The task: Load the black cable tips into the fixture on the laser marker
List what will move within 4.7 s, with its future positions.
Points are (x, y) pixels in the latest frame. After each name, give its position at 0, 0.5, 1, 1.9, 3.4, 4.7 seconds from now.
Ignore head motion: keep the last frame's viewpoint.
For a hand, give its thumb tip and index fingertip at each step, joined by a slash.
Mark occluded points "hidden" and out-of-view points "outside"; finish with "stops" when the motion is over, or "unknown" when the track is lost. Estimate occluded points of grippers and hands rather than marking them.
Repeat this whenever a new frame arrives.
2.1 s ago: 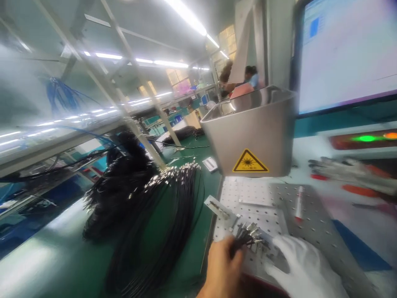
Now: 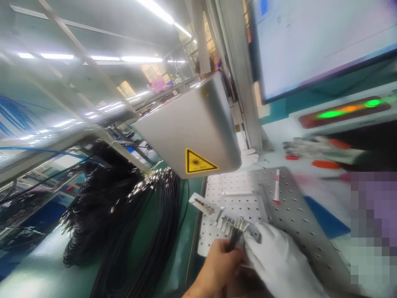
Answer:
small bunch of black cables with metal tips: (235, 237) (236, 240) (229, 237) (230, 239) (224, 236) (229, 240)
left hand: (251, 244)/(241, 259) (247, 250)/(244, 262) (235, 245)/(230, 257) (230, 251)/(224, 261) (220, 238)/(219, 249) (228, 253)/(223, 253)
right hand: (258, 240)/(252, 232) (257, 244)/(250, 235) (256, 243)/(248, 235) (255, 244)/(249, 236) (257, 248)/(240, 237) (256, 247)/(238, 233)

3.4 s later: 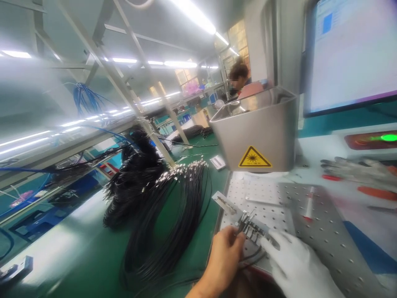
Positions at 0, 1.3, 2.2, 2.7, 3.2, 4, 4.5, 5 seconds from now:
left hand: (243, 233)/(242, 244) (249, 250)/(244, 248) (245, 236)/(240, 238) (247, 239)/(242, 244) unknown
right hand: (281, 254)/(262, 240) (279, 254)/(260, 236) (280, 255)/(256, 237) (276, 254)/(257, 237) (275, 253)/(254, 233) (272, 253)/(248, 232) stops

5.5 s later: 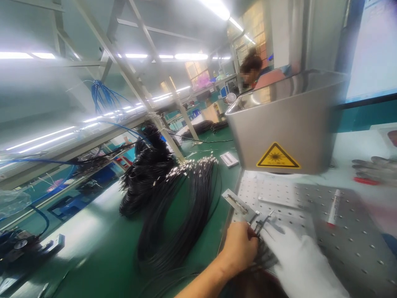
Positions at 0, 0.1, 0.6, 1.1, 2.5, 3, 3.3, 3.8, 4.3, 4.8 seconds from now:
small bunch of black cables with metal tips: (262, 238) (261, 237) (256, 242) (257, 240) (264, 246) (266, 243) (268, 244) (267, 243) (265, 240) (269, 244)
left hand: (252, 241)/(257, 241) (253, 241)/(258, 241) (236, 238)/(240, 240) (237, 238)/(239, 245) (248, 235)/(249, 241) (253, 238)/(253, 238) (258, 241)/(257, 240) (255, 243)/(257, 239) (256, 243)/(256, 243) (256, 241)/(259, 244)
right hand: (284, 252)/(260, 226) (283, 251)/(260, 225) (286, 247)/(262, 230) (286, 247)/(260, 230) (282, 230)/(259, 219) unknown

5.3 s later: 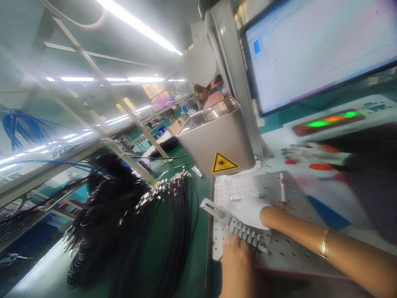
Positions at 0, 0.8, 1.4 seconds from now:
left hand: (240, 246)/(244, 250) (240, 244)/(245, 247) (249, 257)/(252, 256)
right hand: (232, 215)/(233, 205) (232, 215)/(236, 209) (235, 209)/(239, 216)

